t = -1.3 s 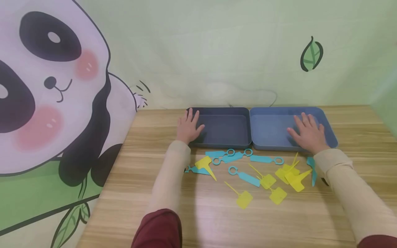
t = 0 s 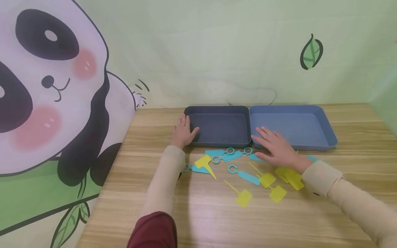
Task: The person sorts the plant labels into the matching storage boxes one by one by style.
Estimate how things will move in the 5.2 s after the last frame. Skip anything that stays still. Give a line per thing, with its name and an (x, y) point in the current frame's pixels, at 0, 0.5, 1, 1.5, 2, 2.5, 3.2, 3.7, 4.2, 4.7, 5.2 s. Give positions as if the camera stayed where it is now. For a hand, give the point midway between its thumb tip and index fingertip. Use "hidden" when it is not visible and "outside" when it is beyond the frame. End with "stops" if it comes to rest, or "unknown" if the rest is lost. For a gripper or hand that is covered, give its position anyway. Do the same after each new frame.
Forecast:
teal ring-top plant tag: (246, 176) (246, 176) (246, 176) (246, 176) (246, 176) (246, 177) (247, 174) (251, 172) (253, 172) (254, 169) (251, 156)
right hand: (247, 144) (235, 159) (226, 165) (225, 163) (224, 163) (225, 162) (229, 159) (235, 157) (239, 154) (244, 148) (249, 139)

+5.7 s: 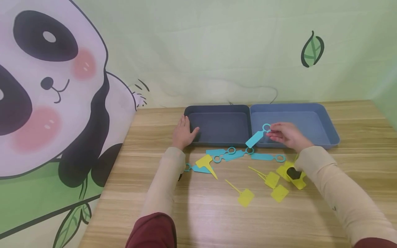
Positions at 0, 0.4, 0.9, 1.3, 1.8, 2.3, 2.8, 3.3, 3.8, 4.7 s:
teal ring-top plant tag: (257, 136) (266, 128) (274, 129) stops
right hand: (261, 127) (273, 124) (279, 124) (280, 125) (281, 127) (281, 126) (283, 127) (283, 126) (279, 124) (272, 152)

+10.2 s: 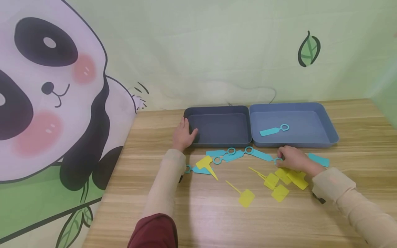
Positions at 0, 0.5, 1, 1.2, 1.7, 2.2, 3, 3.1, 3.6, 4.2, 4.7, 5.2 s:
right hand: (270, 158) (266, 156) (263, 165) (262, 168) (264, 159) (266, 161) stops

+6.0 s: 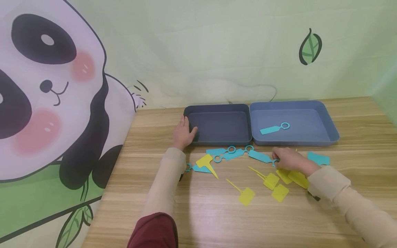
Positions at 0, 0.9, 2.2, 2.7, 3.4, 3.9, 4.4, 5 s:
teal ring-top plant tag: (264, 158) (271, 149) (277, 124) stops
right hand: (267, 160) (276, 143) (277, 128) (277, 127) (285, 123) (292, 122) (299, 135) (292, 152)

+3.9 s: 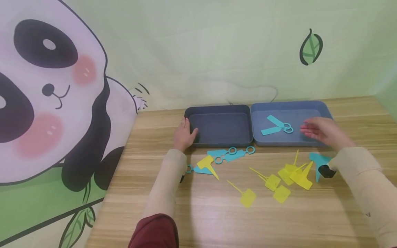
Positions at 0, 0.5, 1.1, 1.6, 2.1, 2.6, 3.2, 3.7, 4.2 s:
yellow T-shaped plant label: (303, 178) (303, 178) (303, 178) (303, 178) (303, 178) (300, 179) (297, 178) (296, 178) (293, 177)
right hand: (293, 122) (300, 135) (294, 153) (286, 166) (289, 172) (289, 173) (287, 173) (286, 172) (284, 169)

